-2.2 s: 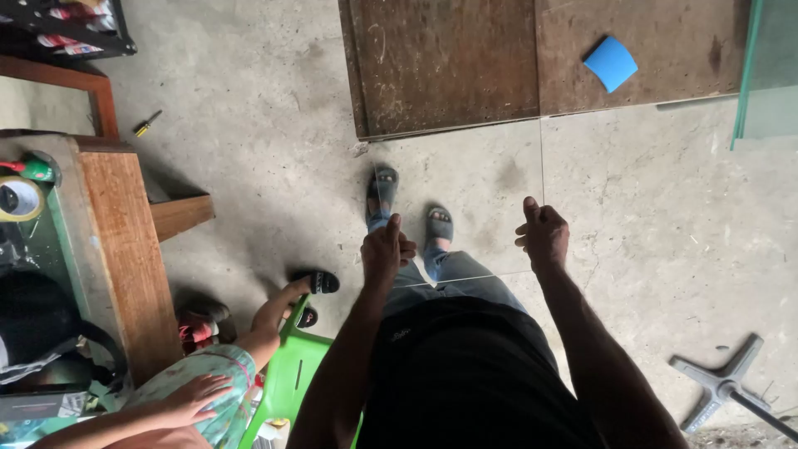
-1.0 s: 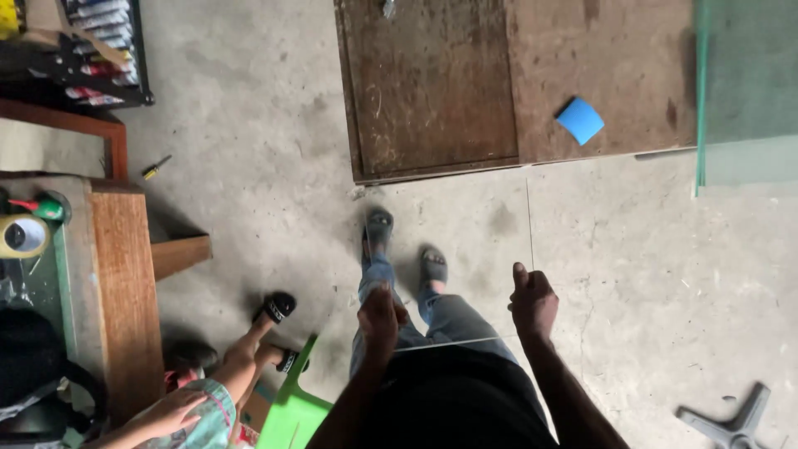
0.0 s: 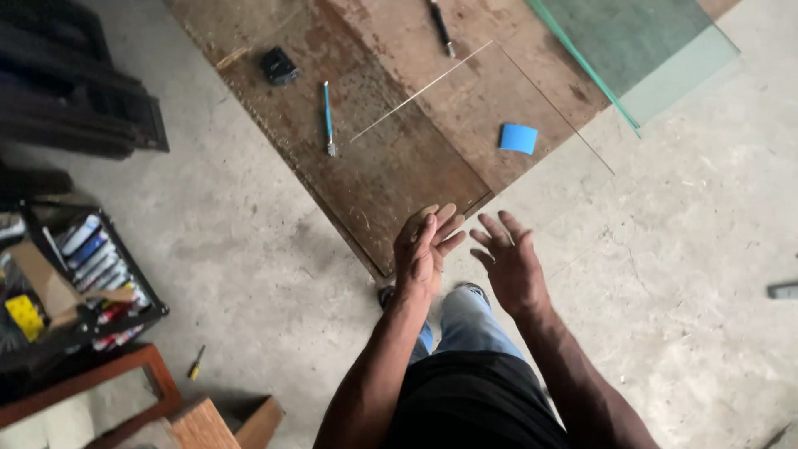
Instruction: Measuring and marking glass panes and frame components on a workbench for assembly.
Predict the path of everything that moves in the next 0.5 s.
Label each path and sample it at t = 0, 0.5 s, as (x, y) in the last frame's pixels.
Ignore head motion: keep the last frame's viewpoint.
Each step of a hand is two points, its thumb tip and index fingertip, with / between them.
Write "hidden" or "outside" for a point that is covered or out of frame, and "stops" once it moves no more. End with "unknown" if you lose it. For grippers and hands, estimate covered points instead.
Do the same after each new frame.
clear rectangular glass pane: (481, 160) (504, 131)
left hand: (433, 213)/(436, 204) (458, 176)/(461, 169)
right hand: (530, 232)/(501, 211) (514, 190)/(514, 176)

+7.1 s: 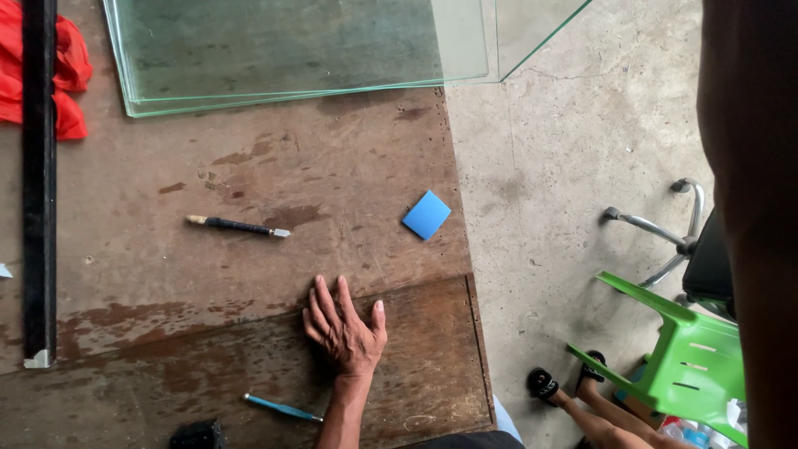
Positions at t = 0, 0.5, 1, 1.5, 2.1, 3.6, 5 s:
clear rectangular glass pane: hidden hidden hidden (396, 181) (297, 214) (296, 263) (296, 263)
black glass cutter with brass cap: (238, 226) (238, 226) (238, 226) (228, 230) (162, 269) (308, 448) (88, 386)
blue-handled glass cutter: (284, 408) (284, 408) (284, 408) (284, 408) (284, 408) (284, 408) (189, 440)
left hand: (378, 303)/(340, 280) (376, 301)/(339, 279) (368, 305)/(333, 284) (238, 226)/(233, 252) (175, 276)/(181, 282) outside outside

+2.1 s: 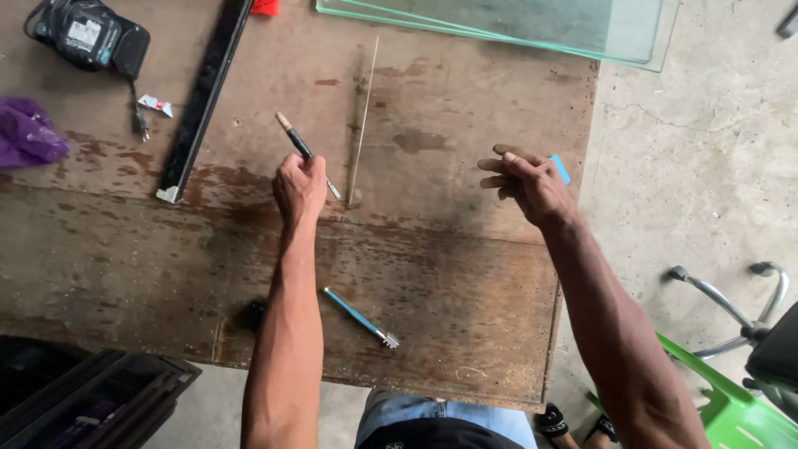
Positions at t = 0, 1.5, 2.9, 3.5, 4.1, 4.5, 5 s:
clear rectangular glass pane: (446, 133) (419, 183) stops
black glass cutter with brass cap: (304, 151) (388, 349) (203, 234) stops
blue-handled glass cutter: (360, 318) (360, 318) (272, 312) (300, 309) (407, 340) (479, 327) (467, 302)
black tape measure with yellow blade: (257, 314) (257, 314) (268, 318) (282, 335) (373, 350) (407, 346) (434, 329)
left hand: (314, 159)/(312, 170) (373, 382)/(377, 381) (208, 305)/(180, 271) (286, 355)/(292, 321) (374, 369)/(381, 319) (412, 362)/(411, 328) (460, 350)/(463, 307)
right hand: (505, 156)/(497, 149) (406, 375)/(408, 358) (267, 332)/(290, 298) (282, 330)/(294, 323) (399, 357)/(402, 341) (454, 340)/(457, 346) (452, 331)/(459, 322)

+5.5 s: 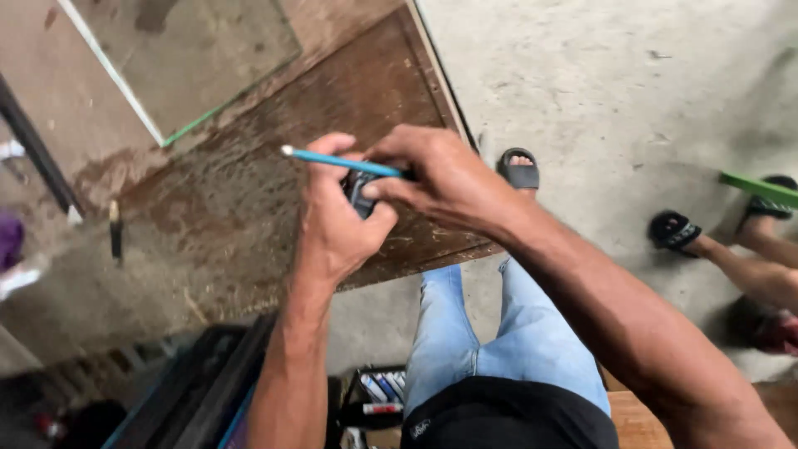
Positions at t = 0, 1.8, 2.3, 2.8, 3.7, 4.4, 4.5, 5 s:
blue-handled glass cutter: (355, 165) (519, 222) (501, 286) (488, 335) outside (453, 444) (460, 429) (410, 364)
black tape measure with yellow blade: (362, 192) (290, 336) (284, 330) (255, 351) (233, 349) (171, 252) (170, 236) (153, 221)
left hand: (378, 203)/(343, 144) (281, 292)/(283, 292) (291, 302)/(289, 298) (272, 313)/(267, 308) (259, 301)/(254, 296) (184, 213)/(181, 209) (183, 204)/(180, 201) (175, 188)/(170, 187)
right hand: (362, 191)/(372, 174) (501, 224)/(496, 222) unknown

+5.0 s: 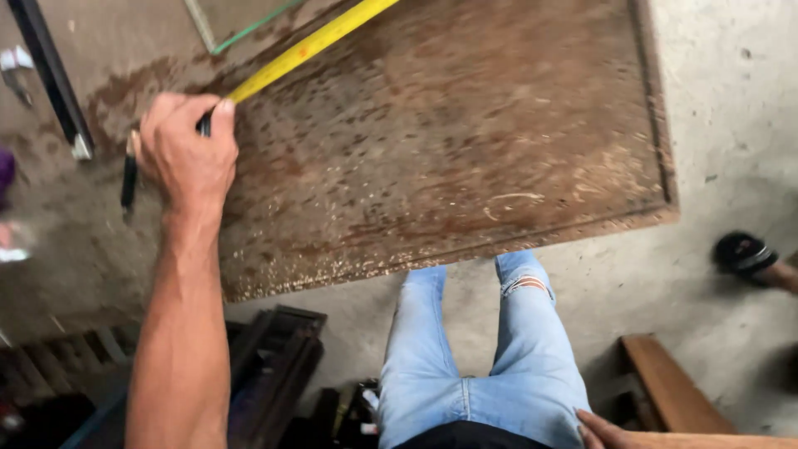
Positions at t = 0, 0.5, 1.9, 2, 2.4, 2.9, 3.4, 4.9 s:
blue-handled glass cutter: (506, 357) (506, 50) (343, 97) (342, 97) (341, 97) (318, 102) (321, 103) (477, 122)
black tape measure with yellow blade: (206, 123) (223, 110) (214, 101) stops
left hand: (227, 105)/(220, 104) (243, 95)/(229, 101) (239, 80)/(217, 87) (240, 81)/(217, 88) (238, 81)/(216, 87) (239, 82)/(216, 88) (240, 79)/(215, 85) (234, 83)/(229, 85)
right hand: (595, 448)/(579, 413) (488, 46)/(498, 13) (310, 49)/(315, 47) (310, 49)/(314, 47) (311, 50)/(307, 46) (290, 53)/(292, 48) (295, 48)/(293, 43) (485, 126)/(486, 118)

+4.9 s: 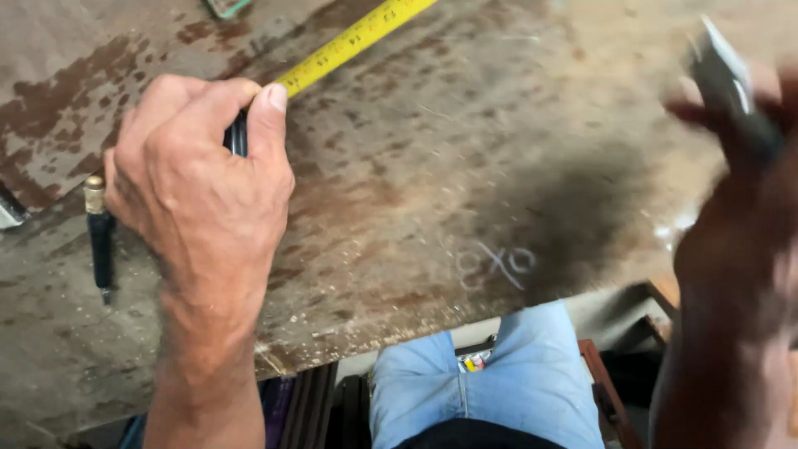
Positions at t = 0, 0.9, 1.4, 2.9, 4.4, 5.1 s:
blue-handled glass cutter: (746, 112) (709, 442) (720, 441) (624, 395) (596, 400) (597, 398)
black tape measure with yellow blade: (238, 132) (384, 349) (399, 352) (405, 359) stops
left hand: (276, 98)/(265, 102) (412, 326)/(401, 322) (421, 329)/(413, 331) (425, 318)/(411, 333) stops
right hand: outside/(748, 101) (681, 400)/(664, 378) (682, 399)/(664, 371) (578, 344)/(570, 315) (554, 318)/(547, 324) (552, 318)/(547, 320)

